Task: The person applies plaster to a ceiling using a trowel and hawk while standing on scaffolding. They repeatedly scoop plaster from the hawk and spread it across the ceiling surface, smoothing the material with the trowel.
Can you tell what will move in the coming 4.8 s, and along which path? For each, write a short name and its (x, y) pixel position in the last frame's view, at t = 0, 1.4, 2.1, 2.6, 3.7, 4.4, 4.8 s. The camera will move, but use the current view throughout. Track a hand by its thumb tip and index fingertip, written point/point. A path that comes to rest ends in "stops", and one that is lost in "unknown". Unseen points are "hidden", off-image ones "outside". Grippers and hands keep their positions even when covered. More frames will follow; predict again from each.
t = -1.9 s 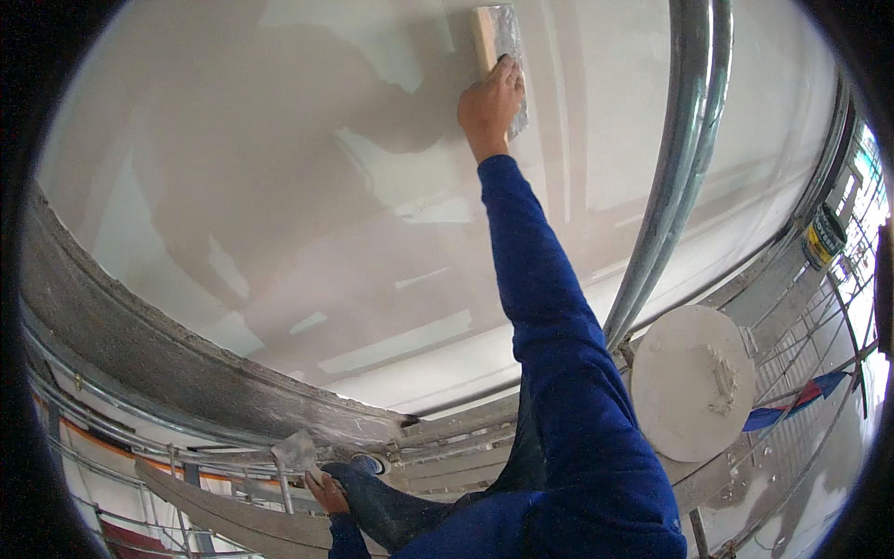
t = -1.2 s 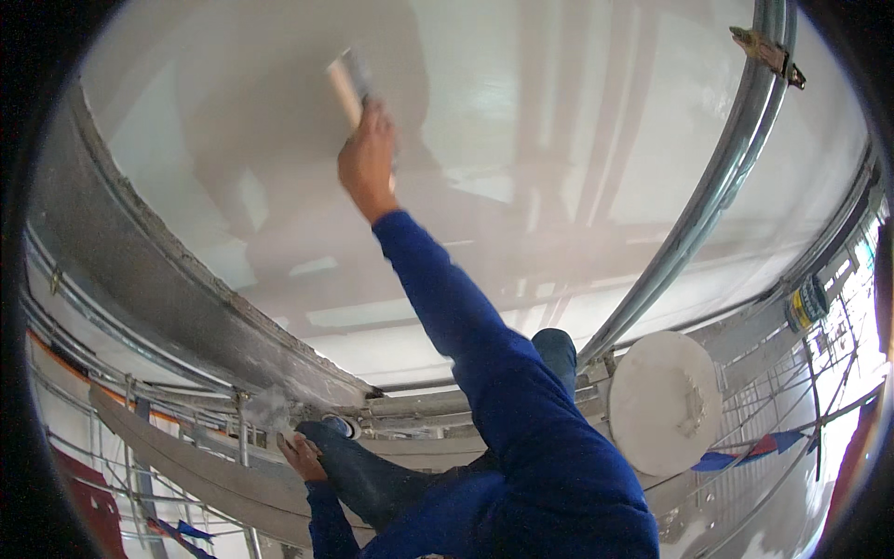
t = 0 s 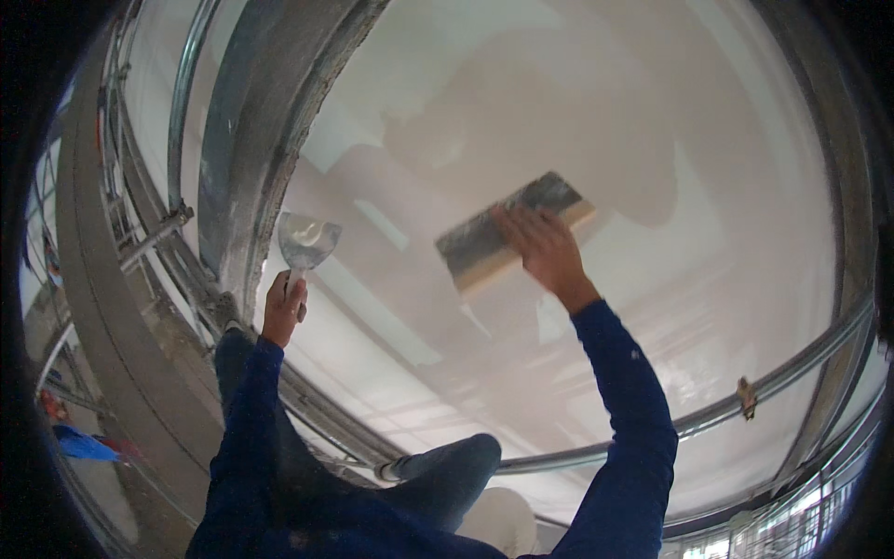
wide plastering trowel with wooden grip: (514, 232) (459, 138) (575, 263) (606, 323) (409, 19) (430, 53) (506, 121)
metal putty knife with pale handle: (304, 247) (310, 259) (275, 265) (295, 269) (307, 260) (311, 266) (318, 273)
left hand: (302, 277)/(305, 278) (306, 286)/(307, 284) (270, 293)/(261, 284) (289, 295)/(284, 286) (303, 289)/(304, 288) (307, 292)/(305, 292) (313, 298)/(312, 297)
right hand: (518, 241)/(497, 215) (460, 151)/(443, 137) (579, 278)/(560, 261) (607, 336)/(597, 314) (410, 21)/(390, 19) (432, 56)/(415, 52) (511, 128)/(487, 115)

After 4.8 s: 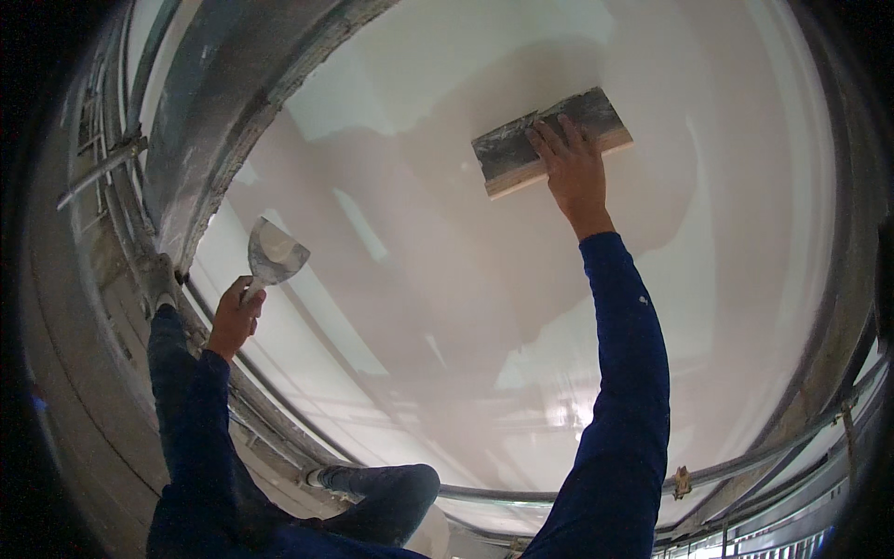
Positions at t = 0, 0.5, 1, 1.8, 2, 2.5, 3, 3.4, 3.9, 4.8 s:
wide plastering trowel with wooden grip: (550, 141) (586, 278) (597, 391) (330, 447) (351, 465) (423, 543) (407, 542) (409, 538) (376, 541) (414, 537)
metal putty knife with pale handle: (272, 259) (263, 258) (253, 250) (268, 403) (257, 392) (406, 459) (433, 492) (426, 478) stops
left hand: (263, 291)/(261, 285) (249, 285)/(250, 280) (242, 274)/(241, 271) (258, 439)/(253, 431) (251, 425)/(245, 421) (387, 483)/(382, 469) (423, 510)/(415, 501) (421, 501)/(410, 489) stops
right hand: (552, 152)/(531, 127) (586, 294)/(573, 268) (594, 402)/(589, 381) (334, 460)/(328, 446) (367, 472)/(349, 462) (423, 557)/(420, 549) (398, 543)/(405, 542) (405, 539)/(411, 534) (377, 545)/(376, 539) (405, 539)/(412, 538)

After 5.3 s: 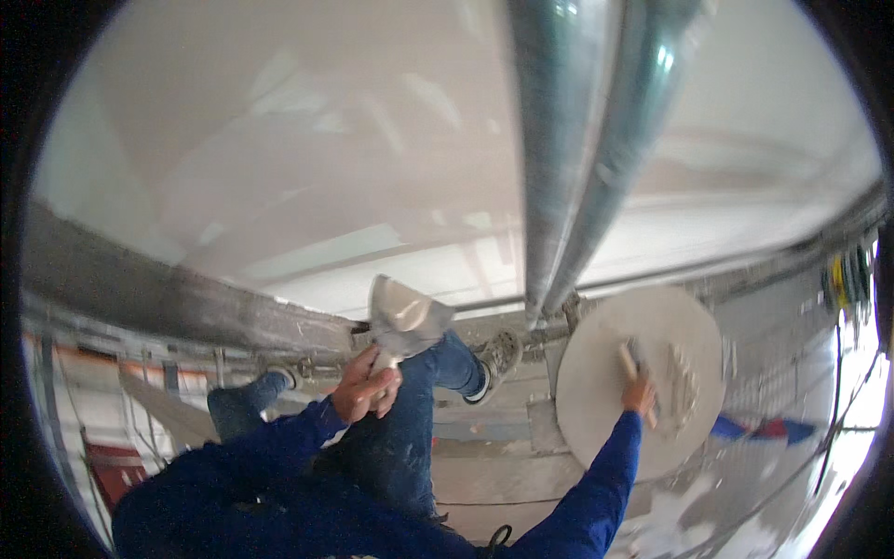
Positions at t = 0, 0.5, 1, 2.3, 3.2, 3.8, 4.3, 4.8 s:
wide plastering trowel with wooden grip: (638, 377) (643, 409) (491, 347) (48, 191) (62, 159) hidden (137, 188) (159, 358)
metal putty knife with pale handle: (404, 324) (286, 323) (196, 317) (190, 367) (189, 388) (212, 354) (169, 331) (149, 357)
left hand: (392, 371)/(399, 363) (291, 369)/(300, 363) (211, 342)/(218, 342) (197, 350)/(200, 354) (200, 384)/(203, 377) (234, 347)/(226, 348) (175, 361)/(189, 350) (159, 399)/(170, 370)
right hand: (628, 391)/(641, 376) (636, 415)/(640, 407) (496, 393)/(510, 324) unknown

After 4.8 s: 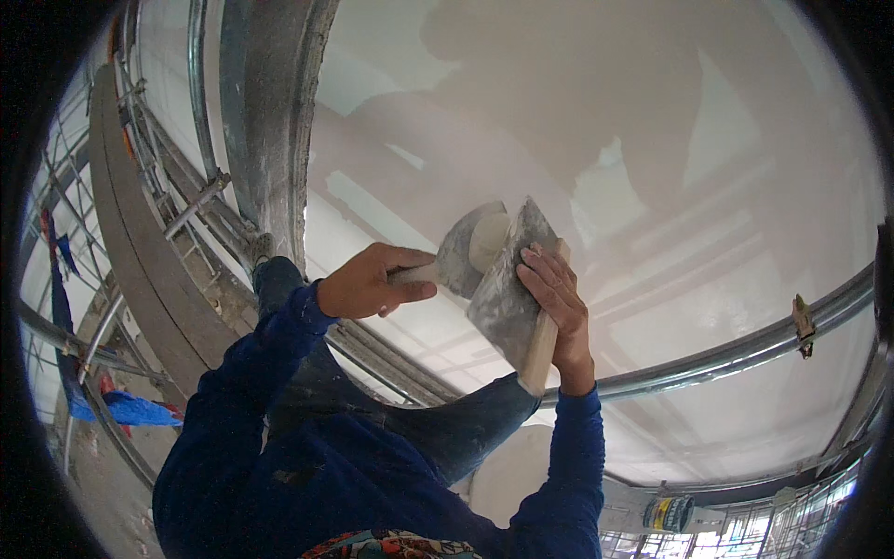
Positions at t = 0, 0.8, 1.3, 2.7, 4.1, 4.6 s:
wide plastering trowel with wooden grip: (520, 293) (491, 497) (510, 516) (499, 486) (612, 407) (522, 284)
metal putty knife with pale handle: (468, 254) (416, 188) (446, 169) (425, 187) (528, 321) (464, 282)
left hand: (433, 288)/(439, 269) (391, 207)/(385, 210) (423, 178)/(410, 185) (404, 197)/(397, 201) (493, 347)/(491, 324) (422, 325)/(423, 298)
right hand: (519, 307)/(519, 272) (488, 497)/(490, 498) (505, 513)/(515, 511) (497, 485)/(500, 479) (598, 415)/(610, 401) (527, 310)/(538, 292)

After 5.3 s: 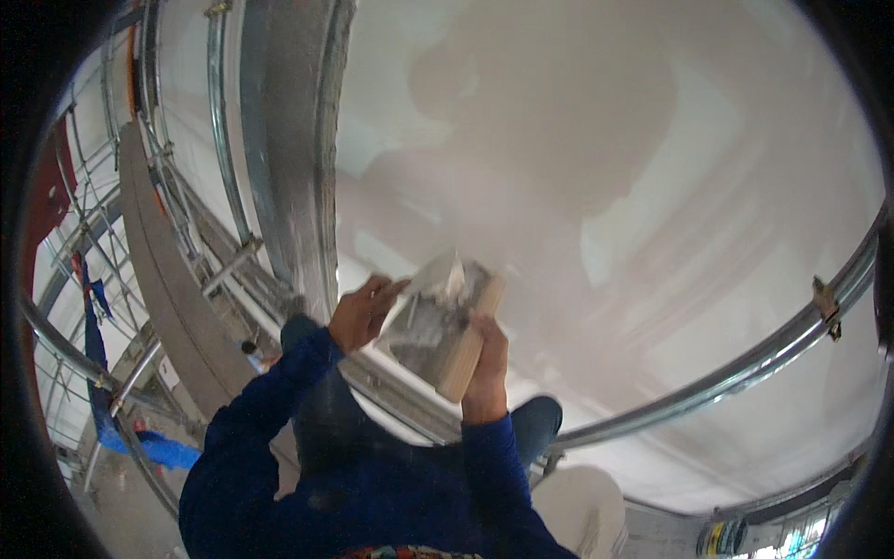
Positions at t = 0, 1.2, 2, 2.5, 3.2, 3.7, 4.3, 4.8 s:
wide plastering trowel with wooden grip: (444, 327) (474, 279) (406, 239) (435, 229) (398, 115) (393, 76) (485, 23) outside
metal putty knife with pale handle: (433, 279) (268, 479) (195, 64) (211, 59) (230, 54) (213, 56) outside outside
left hand: (387, 307)/(406, 279) (307, 499)/(303, 498) (221, 78)/(226, 76) (253, 36)/(254, 32) (263, 53)/(251, 64) (233, 62)/(230, 70) outside outside
right hand: (476, 319)/(459, 309) (497, 275)/(478, 269) (432, 236)/(412, 229) (450, 228)/(439, 225) (415, 121)/(411, 120) (379, 79)/(384, 86) (459, 19)/(465, 27) (507, 5)/(544, 2)

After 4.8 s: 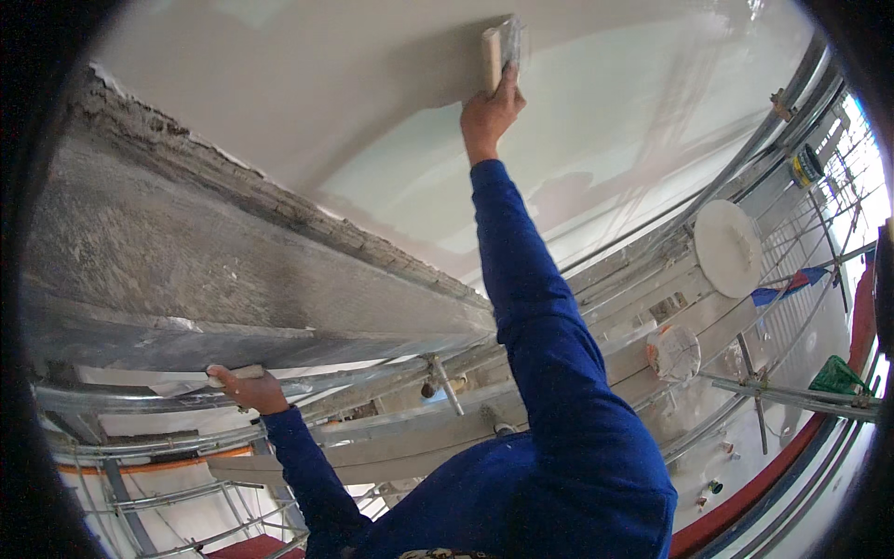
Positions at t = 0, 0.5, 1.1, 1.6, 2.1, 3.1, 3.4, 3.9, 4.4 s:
wide plastering trowel with wooden grip: (501, 59) (450, 127) (515, 51) (343, 159) (518, 275) (554, 318) (449, 254) (321, 157) (305, 159)
metal putty knife with pale handle: (187, 383) (193, 377) (188, 383) (211, 372) (204, 369) (204, 357) (203, 354) hidden hidden
left hand: (235, 356)/(207, 361) (247, 356)/(212, 360) (213, 374)/(219, 364) (245, 354)/(218, 357) (232, 351)/(234, 341) (233, 341)/(237, 328) (233, 335)/(241, 325) (212, 352)/(230, 341) (210, 359)/(217, 338)
right hand: (485, 101)/(511, 69) (444, 150)/(458, 109) (501, 88)/(519, 54) (343, 187)/(353, 141) (523, 281)/(519, 272) (564, 323)/(556, 312) (477, 246)/(435, 249) (346, 160)/(322, 181) (326, 157)/(305, 183)

